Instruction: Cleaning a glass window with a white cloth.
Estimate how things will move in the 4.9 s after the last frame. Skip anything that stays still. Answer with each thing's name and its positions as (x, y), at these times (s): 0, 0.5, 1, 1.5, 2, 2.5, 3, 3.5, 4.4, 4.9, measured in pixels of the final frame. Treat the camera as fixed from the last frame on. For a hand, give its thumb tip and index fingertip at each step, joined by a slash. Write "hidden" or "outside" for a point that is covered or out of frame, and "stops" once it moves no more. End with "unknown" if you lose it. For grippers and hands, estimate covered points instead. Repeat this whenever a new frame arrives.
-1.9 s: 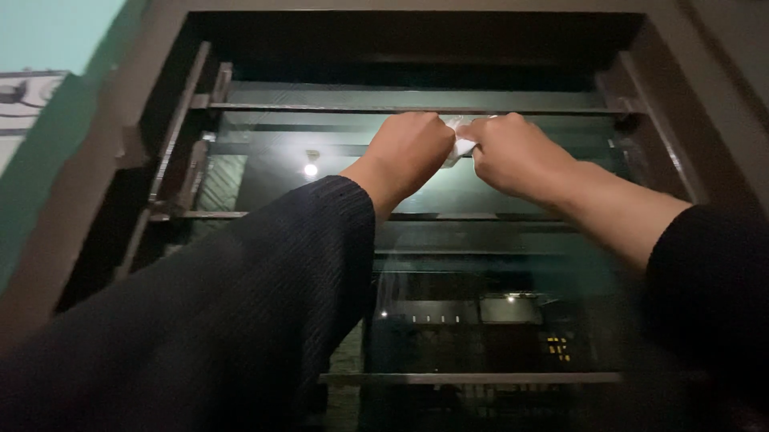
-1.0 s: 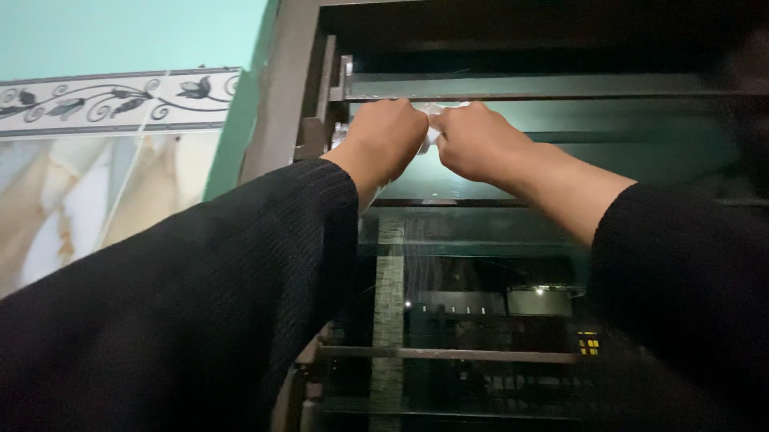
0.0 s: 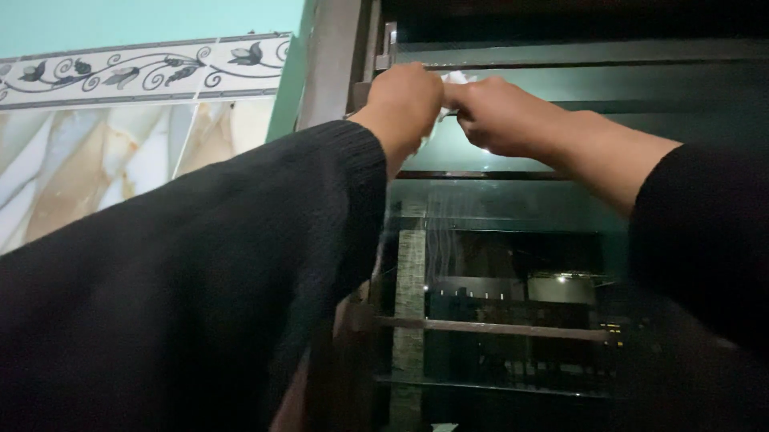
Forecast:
white cloth: (452, 86) (437, 107) (459, 106) (498, 105) (526, 102) (542, 105) (550, 129) (558, 130) (551, 131) (504, 129)
left hand: (418, 119)/(423, 104) (401, 130)/(411, 119) (440, 124)/(450, 120) (474, 127)/(486, 121) (501, 123)/(511, 118) (517, 126)/(530, 123) (544, 153)/(556, 144) (545, 159)/(558, 157) (531, 155)/(535, 149) (476, 152)/(492, 157)
right hand: (458, 113)/(430, 104) (475, 120)/(428, 112) (500, 113)/(467, 117) (548, 118)/(504, 111) (572, 113)/(532, 107) (594, 124)/(551, 111) (597, 133)/(574, 123) (605, 157)/(573, 140) (582, 153)/(562, 143) (528, 147)/(511, 140)

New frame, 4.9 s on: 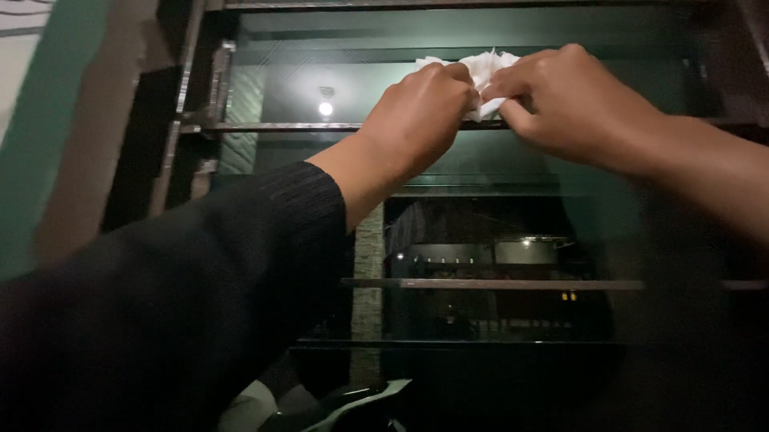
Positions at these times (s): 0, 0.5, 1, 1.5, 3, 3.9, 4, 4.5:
white cloth: (483, 79) (421, 72) (385, 60) (374, 61) (496, 75) (516, 87) (521, 89) (537, 155)
left hand: (452, 107)/(469, 113) (393, 99)/(394, 96) (361, 96)/(362, 91) (359, 102)/(361, 98) (509, 106)/(510, 104) (535, 114)/(535, 116) (532, 118)/(532, 119) (527, 182)/(531, 182)
right hand: (510, 102)/(491, 93) (441, 98)/(424, 91) (375, 105)/(378, 95) (377, 113)/(380, 106) (551, 117)/(527, 106) (552, 114)/(539, 99) (561, 112)/(547, 99) (584, 182)/(558, 163)

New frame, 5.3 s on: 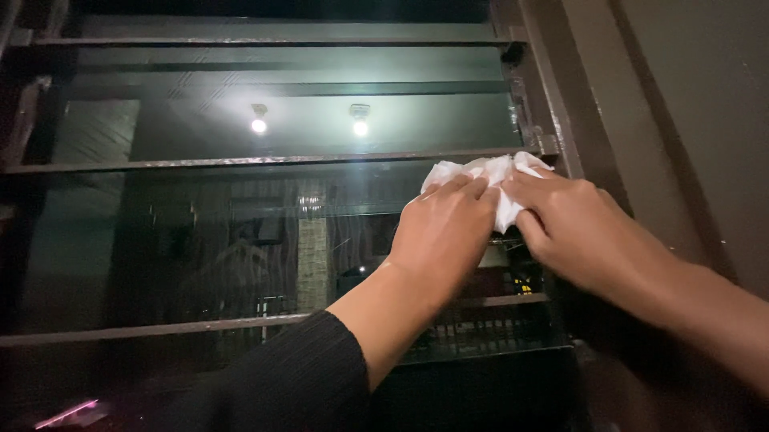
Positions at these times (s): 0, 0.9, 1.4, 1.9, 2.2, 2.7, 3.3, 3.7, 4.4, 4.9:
white cloth: (490, 180) (446, 168) (414, 167) (369, 170) (360, 168) (391, 171) (424, 163) (448, 161) (458, 160) (481, 210)
left hand: (479, 216)/(488, 199) (434, 198)/(440, 187) (396, 202)/(401, 194) (349, 212)/(347, 212) (346, 215)/(347, 210) (390, 206)/(395, 188) (434, 193)/(431, 181) (460, 192)/(458, 181) (458, 189)/(462, 168) (478, 253)/(492, 224)
right hand: (518, 212)/(506, 191) (470, 208)/(456, 176) (436, 211)/(421, 173) (385, 220)/(369, 185) (391, 224)/(368, 179) (448, 213)/(408, 170) (486, 192)/(441, 159) (516, 198)/(466, 162) (514, 190)/(475, 156) (542, 249)/(515, 221)

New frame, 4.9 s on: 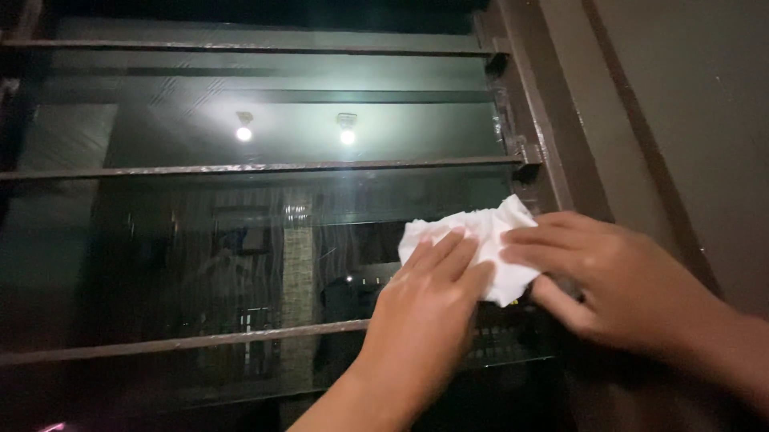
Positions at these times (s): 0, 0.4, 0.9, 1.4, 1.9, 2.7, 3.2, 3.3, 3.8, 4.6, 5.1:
white cloth: (475, 242) (466, 244) (467, 251) (466, 239) (437, 244) (386, 248) (323, 251) (318, 250) (303, 253) (412, 242) (452, 248)
left hand: (474, 295)/(488, 262) (466, 296)/(478, 262) (481, 315)/(486, 272) (465, 304)/(470, 268) (426, 309)/(438, 270) (369, 310)/(384, 281) (314, 318)/(314, 303) (307, 316)/(305, 306) (304, 317)/(305, 311) (432, 295)/(427, 262) (481, 292)/(468, 265)
right hand: (541, 282)/(510, 251) (524, 297)/(501, 253) (510, 321)/(481, 255) (497, 303)/(482, 252) (467, 310)/(449, 258) (414, 315)/(397, 269) (353, 318)/(336, 281) (347, 317)/(330, 281) (360, 314)/(335, 273) (475, 297)/(448, 268) (513, 291)/(478, 258)

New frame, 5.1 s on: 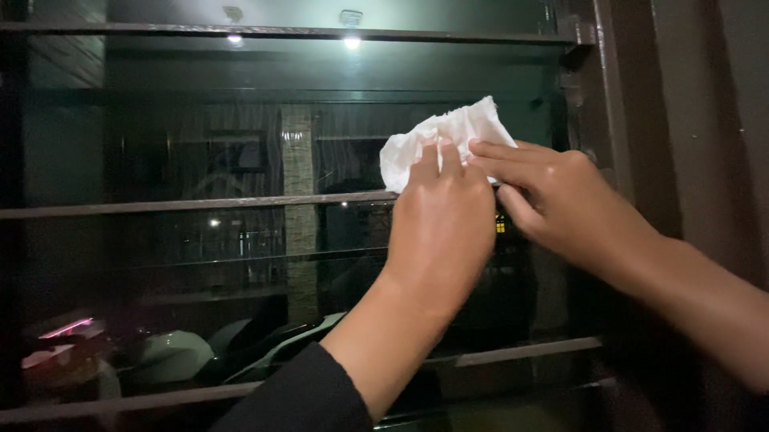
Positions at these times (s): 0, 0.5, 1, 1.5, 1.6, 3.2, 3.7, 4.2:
white cloth: (447, 144) (464, 142) (492, 137) (487, 208) (488, 209) hidden hidden (490, 235)
left hand: (472, 189)/(462, 163) (502, 188)/(488, 158) (473, 197)/(496, 156) (498, 259)/(509, 220) (501, 252)/(510, 216) unknown
right hand: (505, 190)/(473, 156) (498, 184)/(482, 147) (546, 185)/(518, 149) (545, 279)/(532, 241) (541, 275)/(532, 227) unknown

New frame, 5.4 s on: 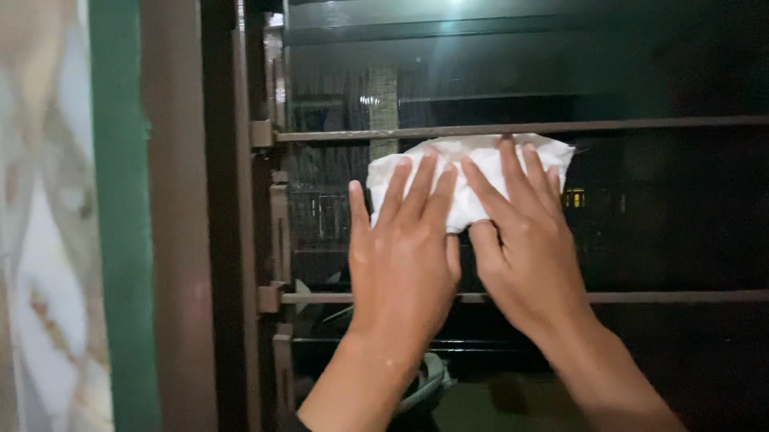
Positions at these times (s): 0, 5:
white cloth: (466, 180) (408, 235)
left hand: (441, 232)/(445, 167) (408, 270)/(415, 230)

